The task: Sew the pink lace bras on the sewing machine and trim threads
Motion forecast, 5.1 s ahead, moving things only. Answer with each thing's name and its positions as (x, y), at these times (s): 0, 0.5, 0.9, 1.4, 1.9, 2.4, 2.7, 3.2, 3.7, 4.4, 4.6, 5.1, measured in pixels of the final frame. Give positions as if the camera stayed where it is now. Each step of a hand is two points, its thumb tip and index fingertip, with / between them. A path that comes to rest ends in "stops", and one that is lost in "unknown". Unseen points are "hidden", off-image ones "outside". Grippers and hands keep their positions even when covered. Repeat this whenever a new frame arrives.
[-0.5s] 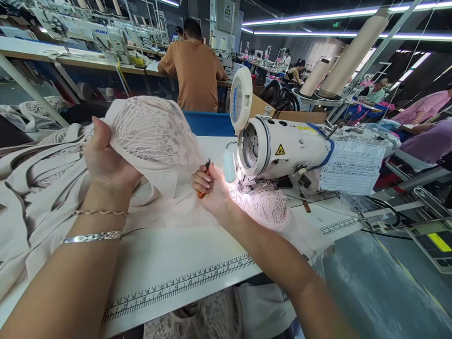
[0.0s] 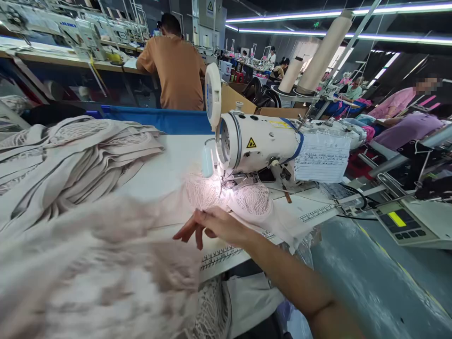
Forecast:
pink lace bra: (152, 204) (189, 296) outside outside outside outside outside outside outside outside outside outside
orange and black thread snips: (205, 233) (235, 321) outside (262, 296) (257, 326) outside outside (262, 301) outside (287, 303) (284, 298) (292, 310)
right hand: (184, 216)/(182, 247) (230, 314)/(222, 321) outside (252, 316)/(264, 306) outside outside (251, 327)/outside (259, 302)/(243, 302) outside (266, 297)/(276, 307) (264, 291)/(270, 294) (265, 324)/(271, 330)

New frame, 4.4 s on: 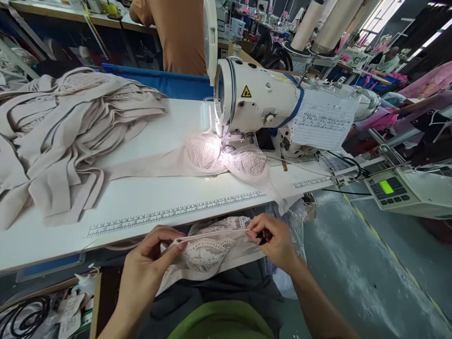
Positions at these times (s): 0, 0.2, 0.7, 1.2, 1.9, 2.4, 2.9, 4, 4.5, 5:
pink lace bra: (210, 252) (212, 251) (206, 256) (218, 253) (218, 256) (222, 252) (219, 253) (245, 274) (198, 260) (206, 251)
orange and black thread snips: (264, 235) (263, 233) (266, 236) (251, 241) (251, 236) (260, 225) (242, 232) (304, 300) (245, 236) (242, 239)
left hand: (184, 238)/(180, 241) (184, 238)/(179, 241) (198, 257)/(200, 239) (219, 246)/(216, 262) (221, 243)/(213, 253) (230, 239)/(230, 247) (230, 238)/(231, 245) (231, 251)/(243, 228) unknown
right hand: (248, 230)/(255, 238) (247, 228)/(252, 231) (242, 242)/(247, 247) (232, 248)/(237, 238) (233, 237)/(242, 235) (242, 222)/(238, 230) (227, 236)/(230, 234) outside/(279, 314) (232, 247)/(245, 252) (235, 224)/(237, 228)

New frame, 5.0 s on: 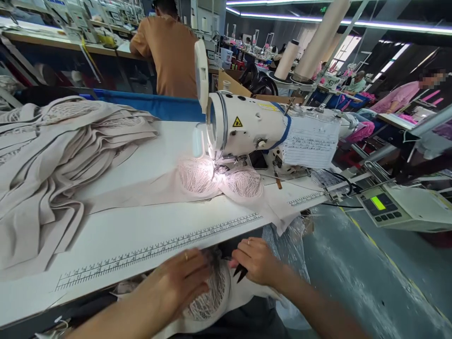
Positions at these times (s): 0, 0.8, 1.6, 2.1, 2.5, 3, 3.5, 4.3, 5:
pink lace bra: (218, 184) (218, 178) (214, 181) (216, 182) (214, 181) (209, 179) (209, 178) (204, 177) (202, 176)
pink lace bra: (201, 297) (208, 218) stops
orange and black thread snips: (241, 271) (237, 179) (231, 186) (233, 178) (233, 186) (229, 188) (237, 184) (231, 189) (231, 188)
left hand: (205, 274)/(212, 271) (205, 187)/(214, 187) (200, 177)/(212, 180) (217, 191)/(215, 188) (205, 188)/(217, 178) (200, 175)/(215, 173) (214, 188)/(218, 193) (209, 181)/(210, 189) (212, 194)/(205, 192)
right hand: (232, 254)/(235, 258) (239, 175)/(227, 175) (236, 182)/(221, 178) (229, 178)/(231, 182) (234, 182)/(218, 178) (236, 183)/(220, 178) (235, 182)/(224, 182) (229, 178)/(218, 182) (229, 179)/(217, 181)

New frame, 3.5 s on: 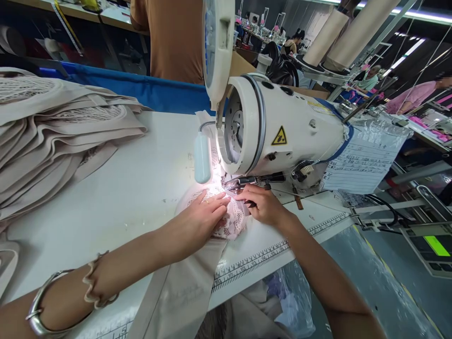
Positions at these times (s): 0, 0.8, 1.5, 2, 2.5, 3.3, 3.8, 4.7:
pink lace bra: (215, 200) (209, 199) (207, 197) (205, 197) (202, 198) (196, 193) (192, 187) (183, 168)
orange and black thread snips: (251, 204) (244, 214) (244, 213) (244, 212) (247, 215) (244, 212) (249, 212) (247, 208)
left hand: (223, 216)/(227, 218) (216, 203)/(216, 212) (220, 221)/(210, 219) (219, 206)/(210, 217) (211, 205)/(221, 210) (216, 205)/(219, 200) (208, 212)/(229, 205) (207, 190)/(221, 191)
right hand: (248, 201)/(234, 200) (242, 198)/(227, 202) (241, 199)/(226, 202) (243, 199)/(227, 203) (238, 203)/(226, 205) (243, 198)/(228, 201) (249, 201)/(232, 204) (248, 199)/(231, 197)

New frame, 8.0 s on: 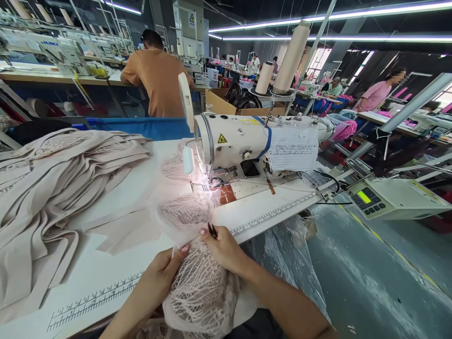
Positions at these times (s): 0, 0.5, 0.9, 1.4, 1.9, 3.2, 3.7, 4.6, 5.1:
pink lace bra: (192, 247) (194, 244) (191, 244) (186, 255) (201, 250) (224, 231) (224, 229) (226, 229) (216, 219)
orange and black thread snips: (213, 232) (205, 232) (210, 233) (203, 246) (216, 243) (218, 199) (216, 202) (219, 200) (215, 195)
right hand: (199, 229)/(210, 243) (200, 235)/(204, 242) (197, 239)/(213, 243) (198, 250)/(205, 258) (222, 240)/(217, 246) (218, 193)/(216, 196) (220, 196)/(212, 193) (224, 196)/(212, 192) (221, 191)/(215, 194)

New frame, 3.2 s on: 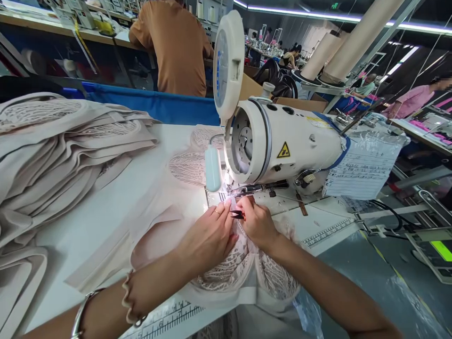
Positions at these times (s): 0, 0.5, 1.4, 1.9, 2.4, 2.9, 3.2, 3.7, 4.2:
pink lace bra: (246, 264) (247, 262) (248, 260) (237, 246) (236, 253) (238, 238) (237, 231) (236, 226) (240, 225)
orange and black thread snips: (238, 215) (236, 217) (241, 216) (235, 208) (254, 245) (246, 219) (247, 216) (247, 213) (258, 215)
left hand: (237, 231)/(232, 215) (237, 229)/(235, 206) (222, 234)/(235, 221) (220, 218)/(227, 217) (231, 236)/(233, 225) (232, 229)/(229, 226) (232, 229)/(232, 218) (231, 229)/(232, 210) (233, 230)/(232, 211)
right hand: (239, 206)/(236, 209) (241, 211)/(230, 203) (247, 212)/(232, 205) (243, 204)/(235, 207) (248, 229)/(254, 239) (253, 216)/(233, 202) (250, 210)/(233, 204) (248, 202)/(232, 203) (252, 214)/(250, 206)

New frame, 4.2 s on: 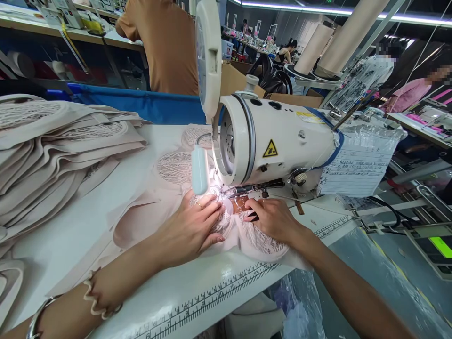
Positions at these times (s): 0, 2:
pink lace bra: (177, 163) (98, 143)
pink lace bra: (233, 228) (223, 219)
orange and black thread snips: (252, 216) (208, 265)
left hand: (225, 233)/(224, 213) outside/(69, 97)
right hand: (247, 215)/(244, 206) (186, 266)/(193, 291)

